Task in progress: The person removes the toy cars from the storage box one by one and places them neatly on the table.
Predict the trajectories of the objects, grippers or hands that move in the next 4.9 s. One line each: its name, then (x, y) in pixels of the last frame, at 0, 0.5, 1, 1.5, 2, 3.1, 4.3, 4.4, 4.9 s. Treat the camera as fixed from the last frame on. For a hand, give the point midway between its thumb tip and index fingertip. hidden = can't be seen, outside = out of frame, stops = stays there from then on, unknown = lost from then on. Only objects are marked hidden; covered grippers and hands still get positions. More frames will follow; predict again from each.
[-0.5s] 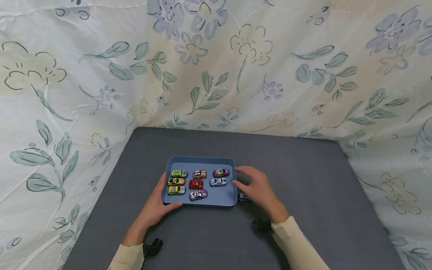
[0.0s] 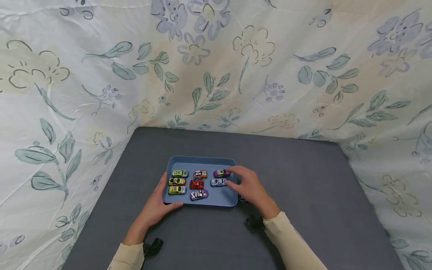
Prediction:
white and blue toy car: (218, 182) (218, 182) (217, 182) (218, 182) (218, 182) (220, 180) (239, 175) (239, 176) (243, 178)
right hand: (226, 178) (221, 179) (220, 182) (220, 183) (220, 183) (223, 183) (242, 178) (243, 179) (246, 180)

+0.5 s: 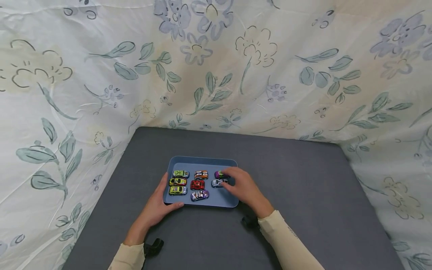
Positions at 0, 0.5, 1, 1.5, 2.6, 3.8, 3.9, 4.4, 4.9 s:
white and blue toy car: (219, 183) (218, 182) (219, 183) (219, 182) (221, 181) (240, 176) (241, 177) (244, 178) (248, 180)
right hand: (222, 180) (221, 183) (221, 183) (221, 184) (224, 184) (244, 178) (244, 179) (247, 180) (251, 182)

